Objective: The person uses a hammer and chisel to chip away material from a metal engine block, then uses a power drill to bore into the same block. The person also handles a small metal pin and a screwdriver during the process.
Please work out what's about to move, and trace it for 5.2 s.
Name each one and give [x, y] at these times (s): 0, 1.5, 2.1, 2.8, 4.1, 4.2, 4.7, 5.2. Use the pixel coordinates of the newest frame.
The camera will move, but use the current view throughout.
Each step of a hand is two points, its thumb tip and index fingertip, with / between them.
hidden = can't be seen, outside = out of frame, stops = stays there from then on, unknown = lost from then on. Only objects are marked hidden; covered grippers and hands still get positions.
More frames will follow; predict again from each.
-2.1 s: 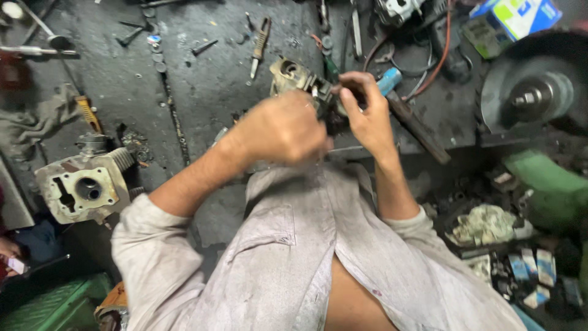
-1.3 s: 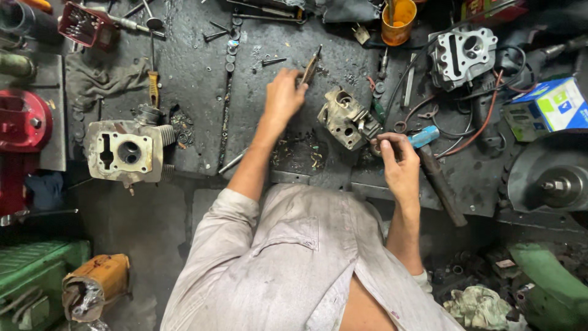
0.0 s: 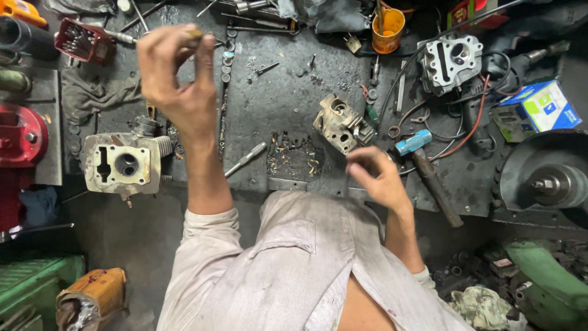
small finned cylinder head with curved pipe: [341, 124] [341, 124] [341, 124] [341, 124] [314, 139] [314, 137] [319, 140] [319, 140]
brown-handled screwdriver: [191, 39] [277, 99] [253, 76] [248, 56] stops
long steel reamer rod: [244, 160] [244, 160] [244, 160] [244, 160] [244, 160] [244, 160] [238, 153] [174, 43]
left hand: [213, 41]/[200, 34] [278, 114]/[267, 97] [255, 79]/[249, 69] [328, 171]/[328, 166] [323, 172]/[300, 162] [311, 172]/[296, 164] [248, 141]/[246, 129] [224, 69]/[232, 38]
right hand: [352, 170]/[349, 160] [304, 267]/[271, 236] [269, 255]/[242, 226] [333, 219]/[338, 189] [395, 192]/[385, 184] [382, 190]/[372, 181] [338, 186]/[328, 179] [348, 181]/[340, 172]

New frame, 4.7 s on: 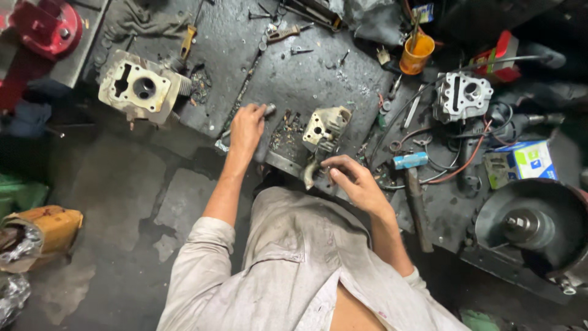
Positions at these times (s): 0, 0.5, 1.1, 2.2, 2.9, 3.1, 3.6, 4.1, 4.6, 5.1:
long steel reamer rod: [248, 121] outside stops
dark gray corded power drill: hidden hidden [559, 112] [563, 89] outside outside [402, 129] [357, 129] [386, 98] [381, 106]
hammer with blue head: [415, 198] [415, 198] [415, 198] [415, 198] [415, 198] [415, 198] [415, 198] [391, 195] [385, 227] [438, 196]
left hand: [261, 114]/[264, 102] [268, 32]/[285, 5] [279, 111]/[278, 93] [237, 119]/[258, 110] [266, 125]/[281, 123] [283, 127]/[297, 125] [320, 118]/[380, 94] [264, 124]/[310, 103] [292, 91]/[333, 67] [318, 93]/[348, 85]
right hand: [332, 173]/[325, 166] [343, 171]/[338, 162] [514, 96]/[552, 99] [520, 91]/outside [555, 145]/outside [540, 167]/outside [365, 206]/[378, 181] [372, 206]/[399, 199] [374, 235]/[390, 225] [385, 192]/[419, 176]

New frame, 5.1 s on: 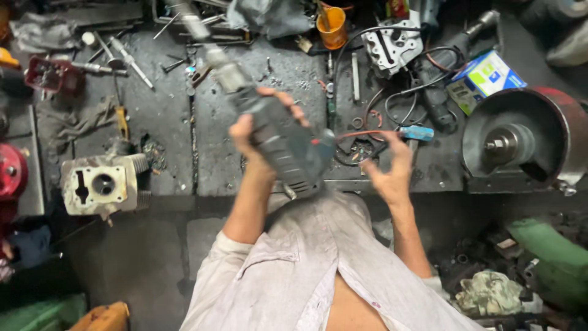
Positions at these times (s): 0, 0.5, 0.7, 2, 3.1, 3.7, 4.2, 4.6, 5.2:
small finned cylinder head with curved pipe: [285, 136] [285, 136] [285, 136] [285, 136] [204, 114] [189, 114] stops
dark gray corded power drill: [274, 133] [326, 152] [329, 162] [371, 154] [357, 154] [293, 137] [264, 111] [250, 164] [260, 186]
hammer with blue head: [411, 152] [398, 166] stops
left hand: [243, 120]/[270, 97] [255, 106]/[306, 90] [217, 65]/[260, 42] [249, 139]/[232, 131] [224, 140]/[181, 131] [213, 137]/[179, 117] stops
right hand: [365, 167]/[389, 138] [337, 178]/[340, 151] [348, 184]/[347, 162] [369, 206]/[367, 190] [383, 197]/[372, 167] [327, 166]/[311, 129] [311, 130]/[279, 97] [290, 193]/[261, 144] [301, 216]/[265, 181]

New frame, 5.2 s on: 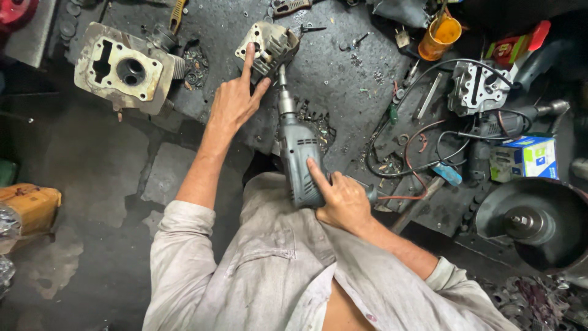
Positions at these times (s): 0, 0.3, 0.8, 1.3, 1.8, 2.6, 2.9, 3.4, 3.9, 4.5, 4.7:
dark gray corded power drill: [300, 158] [333, 134] [363, 90] [306, 154] [320, 145] [364, 111] [357, 124] [351, 128] [350, 126] [351, 117] [328, 131]
left hand: [268, 82]/[246, 42] [267, 79]/[245, 40] [267, 78]/[243, 39] [268, 79]/[243, 40] [268, 80]/[244, 41] [257, 73]/[245, 35] [256, 72]/[245, 35] [255, 73]/[243, 36] [254, 71]/[245, 34] [266, 67]/[248, 31] [270, 66]/[251, 30]
right hand: [323, 204]/[311, 157] [360, 176]/[352, 122] [400, 134]/[384, 92] [334, 196]/[318, 148] [342, 191]/[341, 138] [389, 156]/[373, 133] [375, 166]/[363, 143] [369, 166]/[355, 154] [359, 170]/[354, 160] [374, 154]/[369, 113] [358, 175]/[354, 119]

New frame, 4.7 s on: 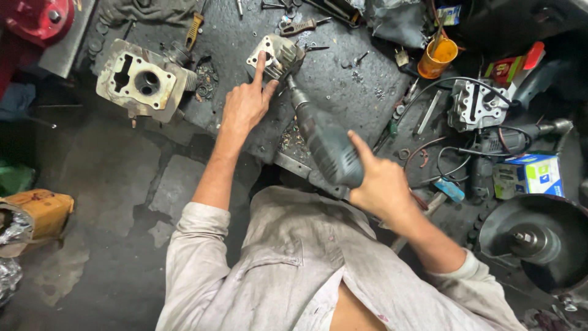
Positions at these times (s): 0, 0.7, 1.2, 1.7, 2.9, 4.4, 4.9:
small finned cylinder head with curved pipe: [276, 58] [269, 65] [258, 87] [272, 74] [261, 73] [270, 73] [269, 78]
dark gray corded power drill: [328, 143] [347, 149] [398, 185] [364, 178] [340, 127] [346, 122] [349, 129]
left hand: [275, 82]/[260, 50] [267, 103]/[237, 66] [249, 60]/[249, 48] [281, 67]/[291, 44] [261, 49]/[269, 42] [274, 44]/[279, 40] [275, 45]/[280, 42]
right hand: [356, 186]/[353, 132] [357, 190]/[366, 155] [394, 234]/[390, 222] [375, 226]/[371, 206] [368, 167]/[354, 112] [373, 168]/[364, 113] [374, 173]/[366, 118]

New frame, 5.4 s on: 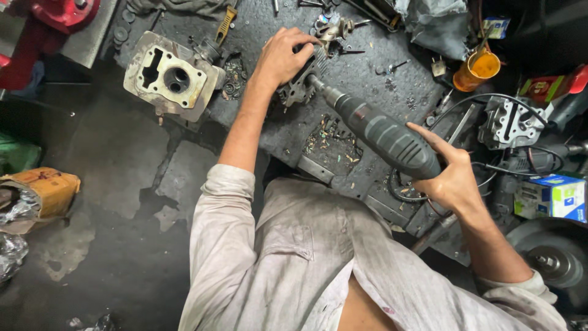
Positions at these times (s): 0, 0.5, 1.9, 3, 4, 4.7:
dark gray corded power drill: [386, 136] [385, 133] [379, 138] [381, 138] [381, 150] [393, 151]
right hand: [414, 182]/[411, 126] [415, 181]/[407, 121] [398, 184]/[396, 134] [401, 187]/[399, 168] [392, 193]/[391, 182] [390, 191]/[407, 156]

